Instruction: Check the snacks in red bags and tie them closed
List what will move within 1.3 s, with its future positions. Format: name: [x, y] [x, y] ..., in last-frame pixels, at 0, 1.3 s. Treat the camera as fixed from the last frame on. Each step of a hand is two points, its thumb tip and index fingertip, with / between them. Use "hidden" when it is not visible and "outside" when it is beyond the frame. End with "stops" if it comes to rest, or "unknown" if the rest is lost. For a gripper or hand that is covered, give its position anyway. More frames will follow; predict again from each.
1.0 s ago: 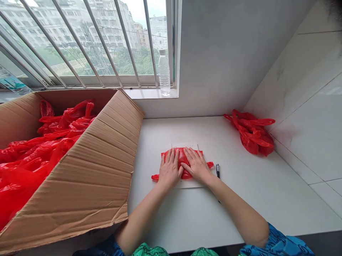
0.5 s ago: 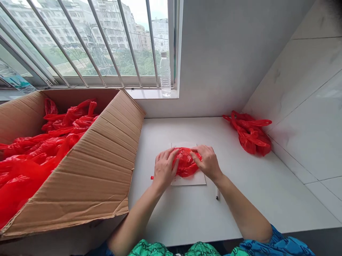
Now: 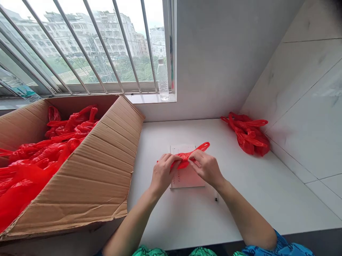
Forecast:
red plastic snack bag: [184, 159] [181, 166]
left hand: [179, 161]/[181, 162] [179, 164]/[180, 154]
right hand: [191, 160]/[191, 163] [182, 165]/[180, 154]

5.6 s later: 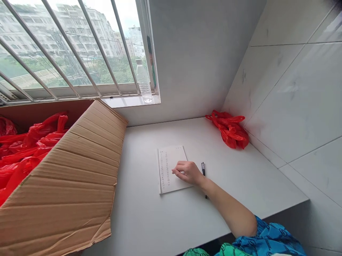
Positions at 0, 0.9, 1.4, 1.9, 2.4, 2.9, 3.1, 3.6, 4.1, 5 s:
red plastic snack bag: [233, 134] [233, 134] [233, 134] [198, 130] [167, 171] [166, 169] [164, 165] [170, 171] [170, 169] [169, 174]
right hand: [174, 170]/[176, 177] [173, 170]/[174, 177] [209, 141]/[208, 136] [208, 126]/[204, 129] [176, 163]/[178, 164] [182, 159]/[178, 161] [189, 156]/[187, 156] [178, 168]/[178, 168] [192, 156]/[190, 154] [202, 166]/[202, 164]

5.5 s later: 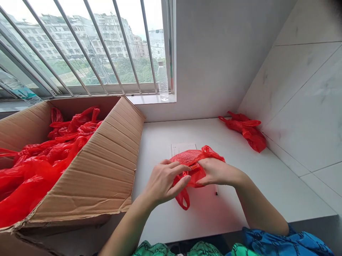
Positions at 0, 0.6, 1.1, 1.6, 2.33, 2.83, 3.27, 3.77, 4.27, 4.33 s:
left hand: [185, 175]/[188, 177] [175, 183]/[174, 165] [179, 176]/[180, 165] [182, 172]/[175, 167] [180, 157]/[181, 160] [177, 155]/[180, 163] unknown
right hand: [197, 183]/[204, 176] [202, 183]/[196, 172] [199, 173]/[195, 171] [198, 169]/[202, 170] [185, 174]/[185, 168] [186, 175]/[187, 173] [195, 167]/[191, 166] [194, 162]/[197, 170] unknown

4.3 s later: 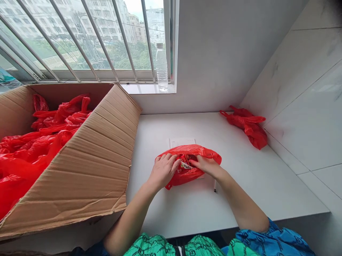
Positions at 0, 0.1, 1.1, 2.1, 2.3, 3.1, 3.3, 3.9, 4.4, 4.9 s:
left hand: [179, 161]/[180, 161] [180, 162]/[180, 161] [179, 171]/[179, 160] [176, 157]/[179, 153] [174, 156]/[180, 152] [174, 157]/[177, 154] [175, 159]/[179, 157] [176, 160]/[180, 155] [177, 161]/[179, 150] [176, 159]/[179, 151]

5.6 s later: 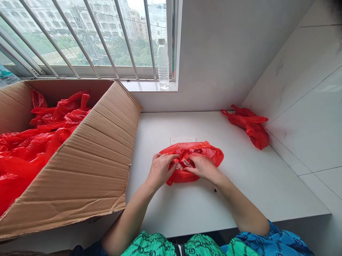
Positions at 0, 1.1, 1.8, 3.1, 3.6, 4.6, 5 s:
red plastic snack bag: [190, 163] [190, 163] [189, 164] [189, 165] [191, 169] stops
left hand: [177, 162]/[180, 158] [175, 161]/[173, 164] [179, 173]/[177, 159] [174, 160]/[174, 154] [174, 162]/[172, 148] [171, 154]/[173, 159] [170, 154]/[172, 160]
right hand: [185, 166]/[189, 165] [193, 155]/[196, 160] [183, 163]/[180, 156] [187, 157]/[184, 160] [184, 155]/[181, 152] [189, 152]/[187, 160] [190, 153]/[187, 160]

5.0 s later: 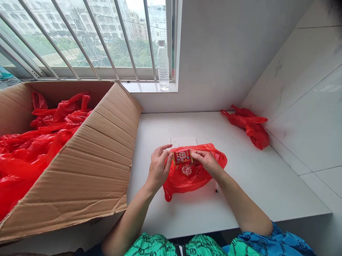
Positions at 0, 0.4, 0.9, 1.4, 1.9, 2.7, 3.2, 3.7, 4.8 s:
red plastic snack bag: [191, 171] [191, 171] [192, 170] [196, 165] [201, 153] [195, 158] [186, 156] [185, 154] [178, 162]
left hand: [171, 154]/[173, 160] [169, 153]/[174, 154] [175, 173]/[180, 166] [162, 170]/[162, 169] [178, 111]/[171, 104] [193, 137]/[191, 144] [180, 129]/[186, 133] [172, 127]/[173, 127] [174, 158]/[173, 146]
right hand: [191, 153]/[188, 161] [193, 151]/[190, 158] [229, 153]/[223, 151] [224, 130]/[225, 132] [218, 121]/[216, 107] [192, 128]/[184, 125] [188, 135]/[187, 137] [199, 141]/[211, 149] [175, 165]/[175, 145]

